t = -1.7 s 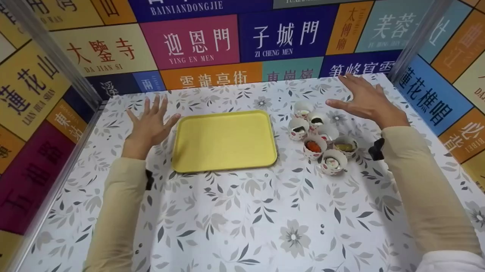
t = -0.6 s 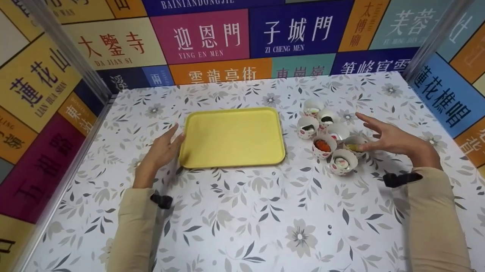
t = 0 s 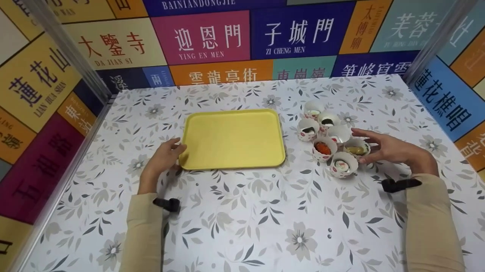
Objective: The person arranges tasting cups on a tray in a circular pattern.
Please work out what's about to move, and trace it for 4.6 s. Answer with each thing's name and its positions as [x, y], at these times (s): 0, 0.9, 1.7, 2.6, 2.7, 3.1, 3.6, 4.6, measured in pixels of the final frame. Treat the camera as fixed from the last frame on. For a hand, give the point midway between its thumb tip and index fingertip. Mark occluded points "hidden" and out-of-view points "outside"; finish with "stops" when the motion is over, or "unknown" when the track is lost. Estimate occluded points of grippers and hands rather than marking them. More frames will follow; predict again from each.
paper cup with yellow-green food: [356, 150] [355, 149] [358, 137] [318, 125] [312, 123] [291, 119] [267, 108] [241, 103]
right hand: [360, 141] [358, 145] [360, 130] [321, 118] [316, 116] [294, 112] [271, 103] [243, 100]

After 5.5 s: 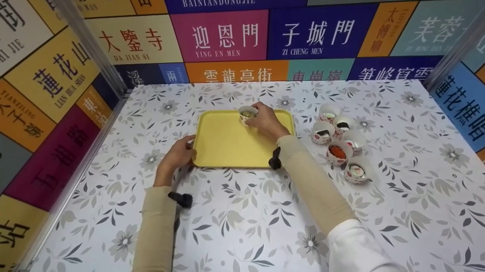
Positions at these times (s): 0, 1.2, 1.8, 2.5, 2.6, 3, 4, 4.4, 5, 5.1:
right hand: [253, 112] [263, 100] [293, 101] [324, 114] [330, 120] [342, 140] [357, 162] [357, 168] [359, 163] [359, 161]

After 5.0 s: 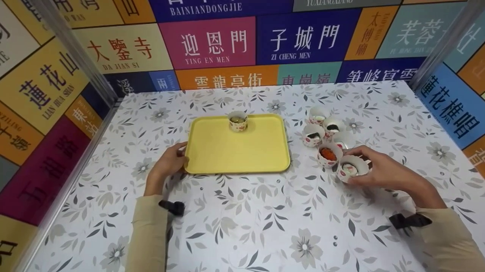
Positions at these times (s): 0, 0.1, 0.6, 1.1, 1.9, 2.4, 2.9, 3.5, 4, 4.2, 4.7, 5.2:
paper cup with round sushi roll: [352, 170] [351, 167] [337, 156] [317, 146] [288, 136] [270, 134] [257, 129] [254, 129] stops
right hand: [349, 164] [349, 163] [334, 151] [315, 141] [290, 131] [274, 129] [261, 125] [258, 123] [259, 121] [263, 120] [276, 121] [304, 113]

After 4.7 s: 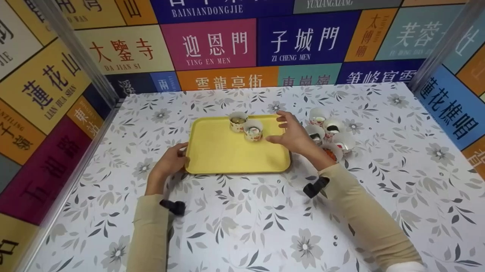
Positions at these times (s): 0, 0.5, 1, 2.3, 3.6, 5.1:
paper cup with red-dotted white food: [344, 143] hidden hidden [348, 140] [354, 134] [293, 136]
right hand: [277, 121] [304, 114] [330, 114] [349, 132] [357, 129] [298, 131]

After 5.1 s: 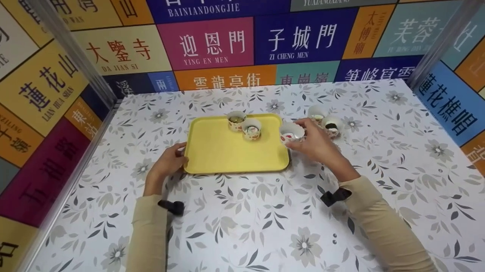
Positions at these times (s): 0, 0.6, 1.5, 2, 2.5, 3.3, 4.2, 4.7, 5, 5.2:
paper cup with red-dotted white food: [292, 134] [265, 142] [255, 144] stops
paper cup with orange-red food: [327, 154] [327, 154] [327, 154] [327, 154] [327, 154] [327, 154] [328, 153] [327, 154] [322, 154] [316, 154]
right hand: [296, 129] [271, 137] [262, 139] [271, 136] [295, 131] [325, 136] [332, 147] [332, 147] [328, 147] [321, 148]

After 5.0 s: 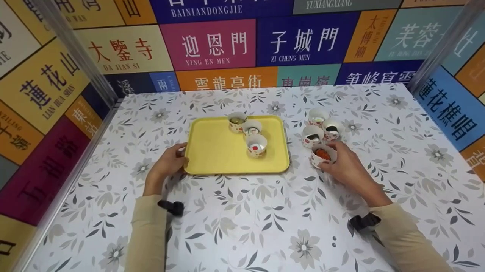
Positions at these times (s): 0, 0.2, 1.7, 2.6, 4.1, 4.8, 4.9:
paper cup with orange-red food: [323, 156] [316, 156] [255, 156] [235, 154] stops
right hand: [329, 150] [321, 150] [261, 151] [243, 151] [249, 153] [264, 142] [271, 138]

